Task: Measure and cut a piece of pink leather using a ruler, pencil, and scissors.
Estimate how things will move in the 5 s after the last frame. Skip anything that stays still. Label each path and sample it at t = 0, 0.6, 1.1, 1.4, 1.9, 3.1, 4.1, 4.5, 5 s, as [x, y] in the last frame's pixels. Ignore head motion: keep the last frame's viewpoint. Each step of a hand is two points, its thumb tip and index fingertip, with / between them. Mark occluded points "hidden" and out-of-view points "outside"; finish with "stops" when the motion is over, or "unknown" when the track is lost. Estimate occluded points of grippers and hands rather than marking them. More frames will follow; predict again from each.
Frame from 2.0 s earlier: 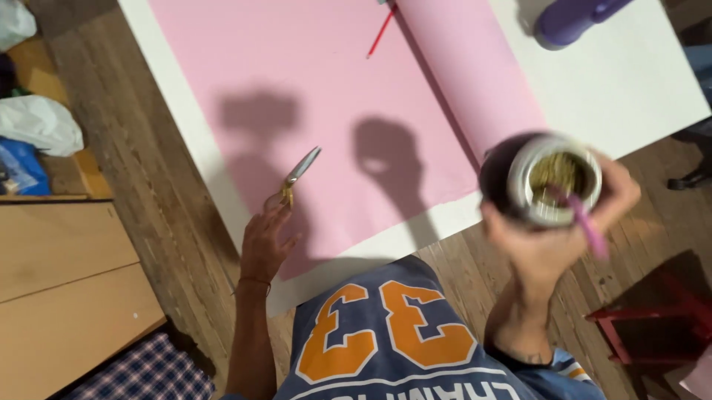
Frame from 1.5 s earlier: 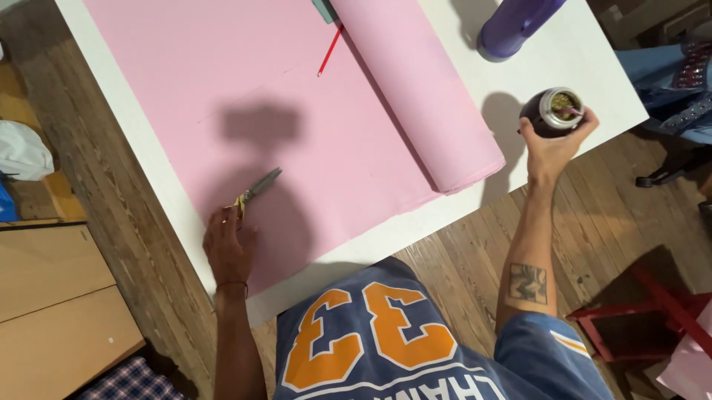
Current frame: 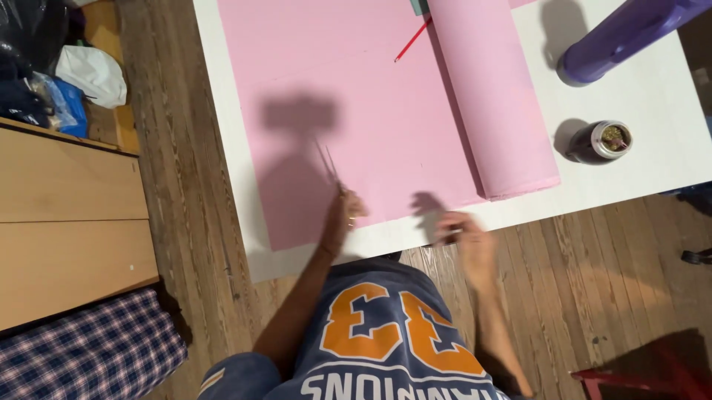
gold-handled scissors: [338, 183] [406, 234] [432, 282] [432, 280] [443, 241] [441, 227] [440, 216] [438, 209] [435, 193]
pink leather sheet with rolled end: [356, 106] [356, 106] [356, 106] [356, 106] [356, 106] [367, 159] [368, 163] [367, 160] [365, 153]
left hand: [354, 193]/[362, 199] [398, 228]/[401, 223] [426, 73]/[410, 47] [427, 128]/[426, 107] [427, 214]/[423, 211] [427, 202]/[425, 212] stops
right hand: [461, 224]/[450, 215] [386, 265]/[396, 251] [410, 301]/[407, 302] [443, 297]/[414, 305] [453, 246]/[441, 268] [446, 235]/[434, 254] [449, 221]/[439, 243] [446, 212]/[438, 234] [443, 194]/[435, 218]

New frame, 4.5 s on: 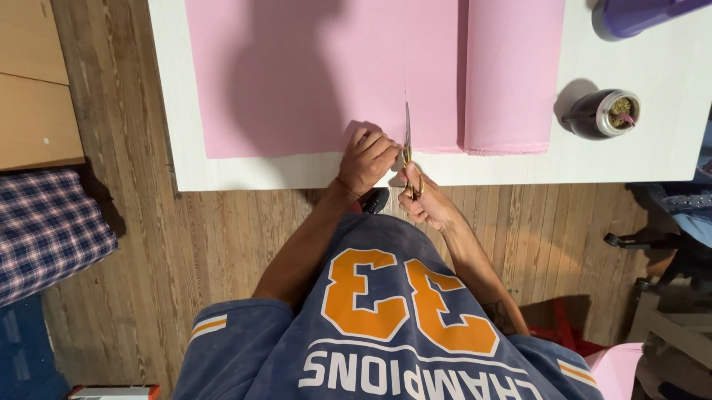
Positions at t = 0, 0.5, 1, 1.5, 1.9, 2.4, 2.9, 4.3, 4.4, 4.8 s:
gold-handled scissors: [407, 151] [408, 132] [409, 116] [409, 102] [410, 85] [410, 63] [411, 42] outside outside outside
pink leather sheet with rolled end: [339, 71] [344, 47] [357, 2] outside outside outside outside outside outside outside
left hand: [399, 141]/[395, 150] [399, 143]/[393, 151] [397, 142]/[395, 148] [399, 139]/[393, 149] [397, 135]/[391, 146] [395, 133]/[391, 144] [395, 136]/[394, 146] [398, 147]/[390, 146] [396, 149]/[388, 148] [392, 156]/[389, 150]
right hand: [416, 156]/[400, 179] [418, 135]/[401, 160] [417, 118]/[402, 145] [415, 102]/[404, 128] [414, 87]/[404, 114] [414, 67]/[404, 96] [414, 44]/[403, 76] outside/[402, 3] outside outside

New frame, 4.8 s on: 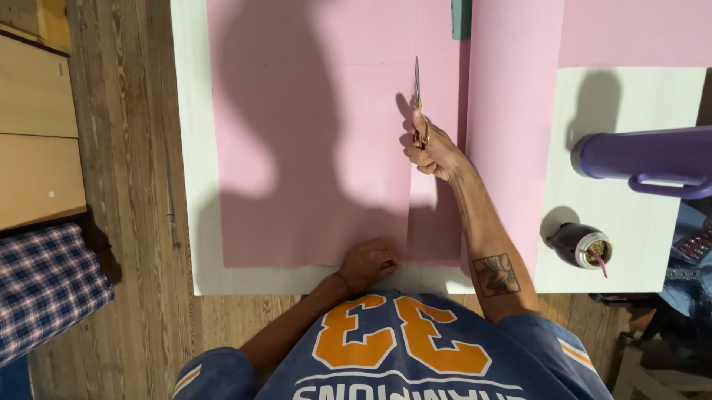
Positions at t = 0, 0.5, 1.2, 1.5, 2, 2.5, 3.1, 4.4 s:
gold-handled scissors: [417, 102] [418, 84] [419, 56] [419, 46] [419, 30] [421, 8] outside outside
pink leather sheet with rolled end: [345, 113] [347, 109] [347, 98] [347, 96] [347, 92] [348, 90] [348, 86] [350, 72]
right hand: [417, 105]/[411, 130] [418, 84]/[411, 112] [419, 57]/[413, 86] [417, 46]/[412, 76] [418, 30]/[411, 60] [421, 8]/[415, 42] outside/[418, 20] outside

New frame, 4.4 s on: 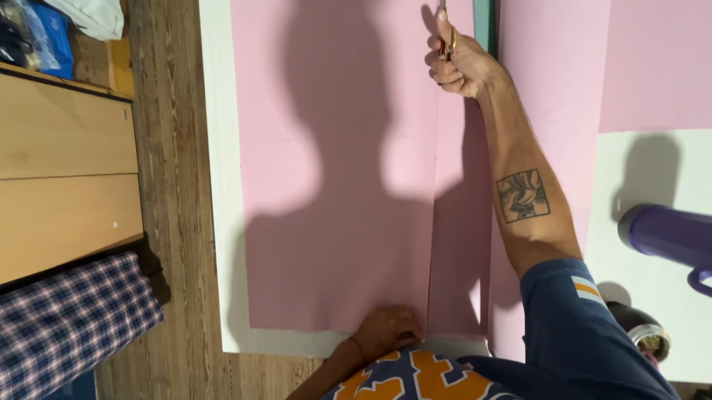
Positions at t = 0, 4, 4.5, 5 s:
gold-handled scissors: [444, 16] outside outside [438, 137]
pink leather sheet with rolled end: [373, 136] hidden hidden [365, 35]
right hand: [443, 12]/[441, 46] outside outside [449, 123]/[432, 157]

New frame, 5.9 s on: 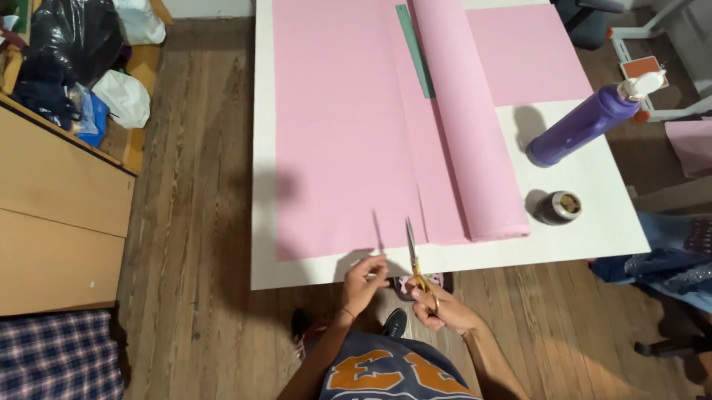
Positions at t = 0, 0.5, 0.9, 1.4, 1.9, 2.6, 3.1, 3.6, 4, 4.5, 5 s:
gold-handled scissors: [415, 264] [285, 242] [228, 196] [208, 82] [201, 24] [296, 58] [340, 30] [386, 24] [388, 26] outside outside
pink leather sheet with rolled end: [350, 94] [350, 94] [350, 94] [350, 94] [350, 94] [350, 94] [350, 94] [347, 42] [337, 10] [334, 0] [334, 0]
left hand: [387, 273]/[386, 258] [218, 304]/[220, 291] [190, 264]/[191, 254] [182, 170]/[189, 160] [182, 96]/[196, 93] [264, 54]/[278, 55] [367, 71]/[389, 59] [378, 65]/[382, 66] [367, 49]/[380, 38] [360, 67]/[386, 55] [359, 56]/[383, 51]
right hand: [412, 291]/[406, 288] [308, 256]/[276, 262] [244, 199]/[223, 217] [210, 87]/[202, 107] [186, 30]/[189, 43] [281, 55]/[288, 56] [323, 25]/[323, 46] [388, 16]/[380, 46] [389, 20]/[387, 46] outside/[378, 8] outside

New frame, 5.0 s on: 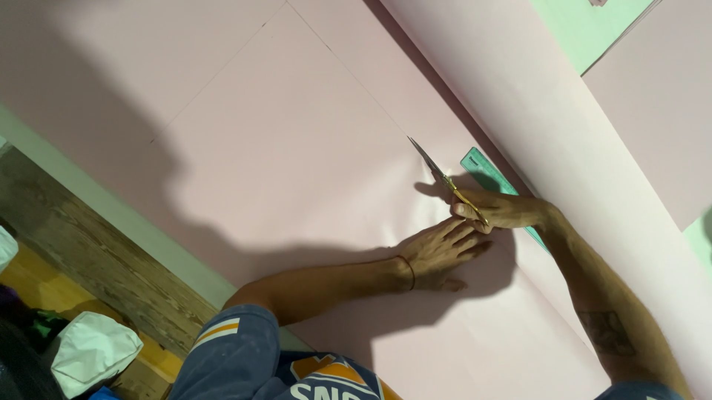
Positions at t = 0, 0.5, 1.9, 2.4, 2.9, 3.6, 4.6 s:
gold-handled scissors: [447, 182] [443, 175] [430, 157] [423, 147] [416, 137] [395, 121] [377, 98]
right hand: [444, 202]/[452, 219] [446, 199]/[426, 192] [428, 177]/[428, 190] [437, 160]/[409, 158] [415, 130]/[403, 142] [405, 143]/[390, 141] [386, 110]/[376, 119]

